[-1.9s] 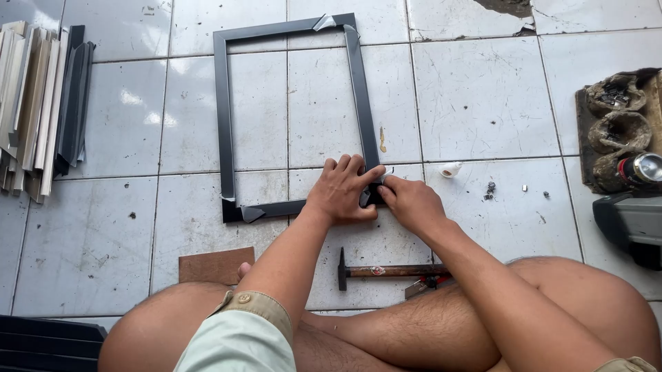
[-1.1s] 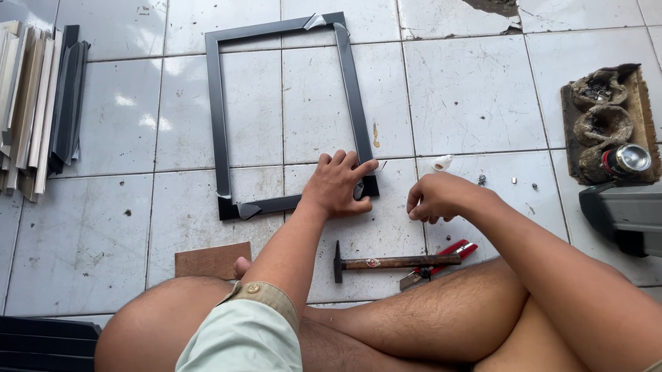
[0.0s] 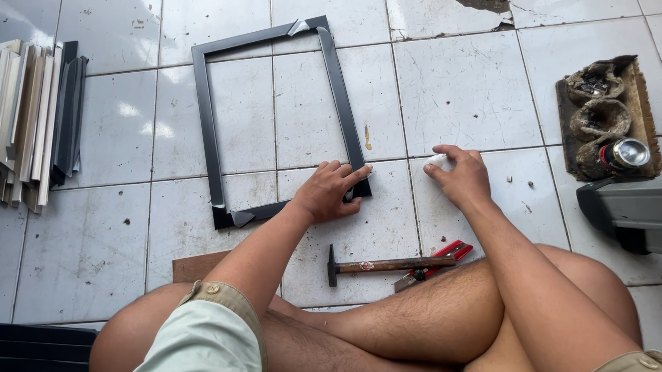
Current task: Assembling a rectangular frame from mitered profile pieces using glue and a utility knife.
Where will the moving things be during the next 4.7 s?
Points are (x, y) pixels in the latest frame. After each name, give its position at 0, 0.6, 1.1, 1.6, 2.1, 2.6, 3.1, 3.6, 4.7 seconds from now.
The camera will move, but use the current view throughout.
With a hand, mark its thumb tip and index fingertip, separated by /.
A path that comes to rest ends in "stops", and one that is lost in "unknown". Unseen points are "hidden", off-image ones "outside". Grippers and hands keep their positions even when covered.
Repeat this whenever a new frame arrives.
small white glue bottle: (438, 162) (391, 187) (387, 189) (386, 190) (384, 191) (395, 188) (399, 196) (399, 198) (392, 200)
right hand: (432, 171)/(439, 153) (386, 194)/(383, 190) (384, 197)/(381, 193) (384, 200)/(382, 195) (382, 200)/(378, 196) (393, 197)/(391, 187) (402, 207)/(407, 197) (404, 210)/(408, 202) (397, 209)/(404, 205)

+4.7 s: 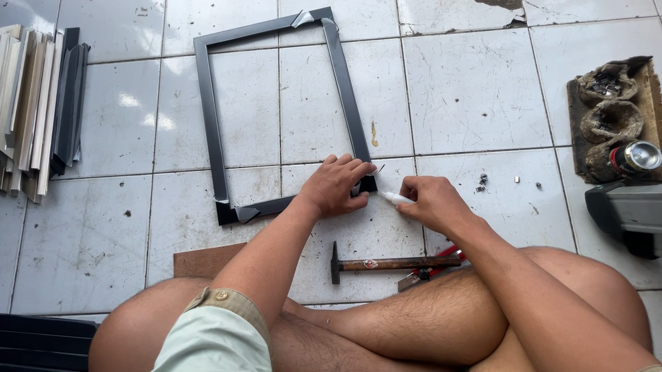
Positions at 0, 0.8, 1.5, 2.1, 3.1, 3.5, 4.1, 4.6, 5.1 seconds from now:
black rectangular picture frame: (282, 116) (282, 116) (281, 115) (278, 117) (265, 128) (243, 145) stops
small white glue bottle: (396, 198) (396, 197) (418, 177) (448, 146) stops
red utility knife: (440, 261) (440, 261) (440, 261) (440, 261) (441, 242) (426, 172) (374, 190) stops
left hand: (363, 193)/(369, 172) (363, 193)/(369, 173) (363, 192)/(369, 171) (363, 191)/(369, 170) (366, 182)/(370, 158) (358, 169)/(357, 145) stops
right hand: (401, 208)/(407, 203) (400, 207)/(407, 203) (420, 186)/(421, 174) (446, 157)/(460, 146) (453, 228)/(450, 225) (417, 191)/(425, 184) (375, 208)/(377, 208) stops

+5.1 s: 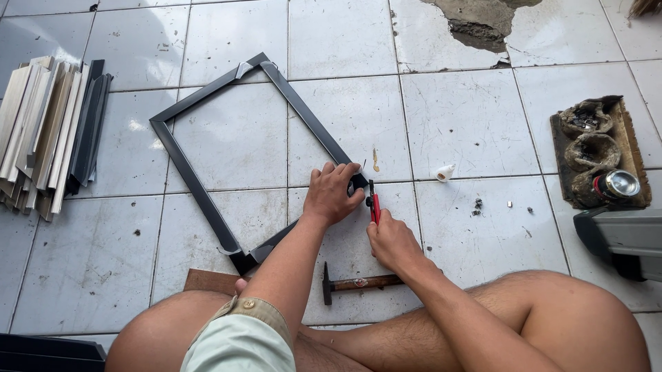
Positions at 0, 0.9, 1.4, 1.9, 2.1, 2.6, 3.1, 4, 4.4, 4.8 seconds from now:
black rectangular picture frame: (257, 160) (256, 162) (278, 139) (280, 138) (280, 139) (270, 161) (278, 143) (309, 136) (311, 148) (279, 167)
red utility knife: (374, 209) (382, 226) (377, 258) stops
left hand: (358, 189)/(357, 168) (356, 191)/(355, 169) (359, 202)/(363, 183) (357, 206)/(362, 186) (355, 205)/(363, 183) (357, 234)/(348, 188) (332, 215)/(315, 193) (307, 206)/(299, 211) (326, 186)/(305, 178) (323, 178)/(300, 169)
right hand: (376, 225)/(375, 229) (383, 239)/(393, 253) (392, 211)/(391, 206) (385, 198)/(376, 194) (397, 201)/(381, 191) (410, 227)/(406, 216) (384, 228)/(380, 215) (373, 238)/(366, 229) (361, 207)/(351, 175) (319, 212)/(321, 192)

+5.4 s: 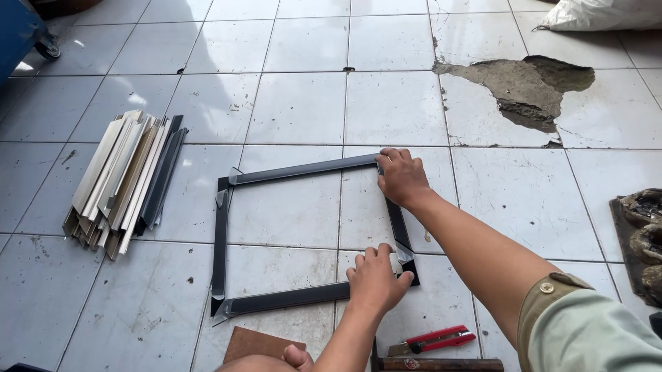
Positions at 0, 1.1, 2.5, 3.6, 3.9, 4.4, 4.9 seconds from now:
black rectangular picture frame: (309, 235) (350, 206) stops
left hand: (405, 275)/(386, 252) (380, 278)/(383, 263) (391, 279)/(399, 264) (397, 278)/(417, 260) (396, 281)/(417, 268) (402, 284)/(422, 266) (396, 293)/(413, 258)
right hand: (384, 177)/(380, 156) (441, 234)/(443, 234) (423, 282)/(420, 284) (423, 289)/(423, 271) (427, 288)/(422, 276) (428, 282)/(428, 274) (430, 278)/(425, 273)

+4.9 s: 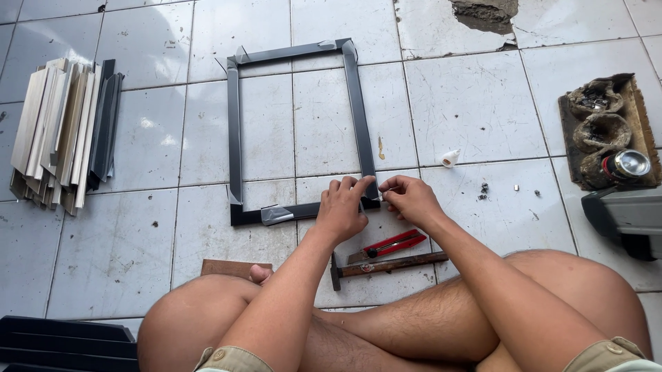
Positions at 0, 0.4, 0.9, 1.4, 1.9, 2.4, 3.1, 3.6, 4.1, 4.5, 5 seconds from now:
left hand: (356, 215)/(370, 180) (349, 219)/(352, 194) (363, 217)/(355, 191) (359, 213)/(357, 199) (362, 215)/(360, 200) (362, 214)/(357, 201) (362, 214)/(358, 201) (363, 214)/(358, 202) (363, 214)/(359, 197) (361, 215)/(371, 194) (359, 210)/(372, 193)
right hand: (387, 196)/(383, 193) (382, 194)/(378, 190) (387, 183)/(390, 184) (381, 190)/(386, 206) (376, 193)/(383, 207) (374, 195)/(383, 208) (371, 200)/(381, 211) (377, 201)/(380, 214) (376, 198)/(382, 211) (376, 201)/(377, 209) (415, 197)/(410, 193)

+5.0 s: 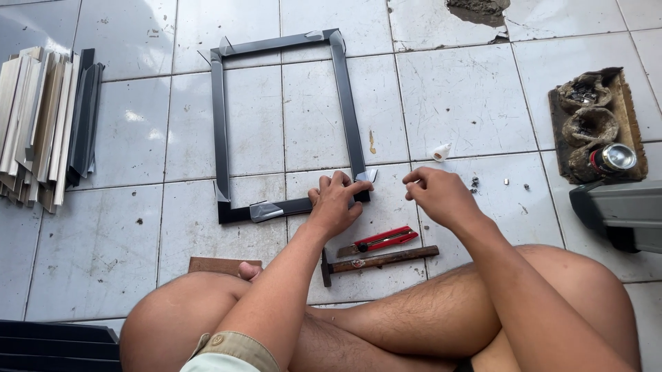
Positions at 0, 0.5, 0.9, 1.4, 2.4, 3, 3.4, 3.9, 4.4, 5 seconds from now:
black rectangular picture frame: (287, 126) (270, 141) stops
small white glue bottle: (442, 153) (442, 153) (411, 170) (383, 199) (380, 200) (381, 200) (381, 200) (383, 198) (441, 155) (437, 158)
left hand: (356, 203)/(370, 185) (354, 197)/(364, 180) stops
right hand: (413, 189)/(409, 185) (446, 171)/(467, 149) (407, 178)/(405, 166) (386, 206)/(389, 197) (384, 206)/(387, 200) (384, 206)/(387, 200) (385, 206)/(388, 200) (386, 204)/(388, 198) (436, 164)/(446, 151) (382, 187)/(382, 185)

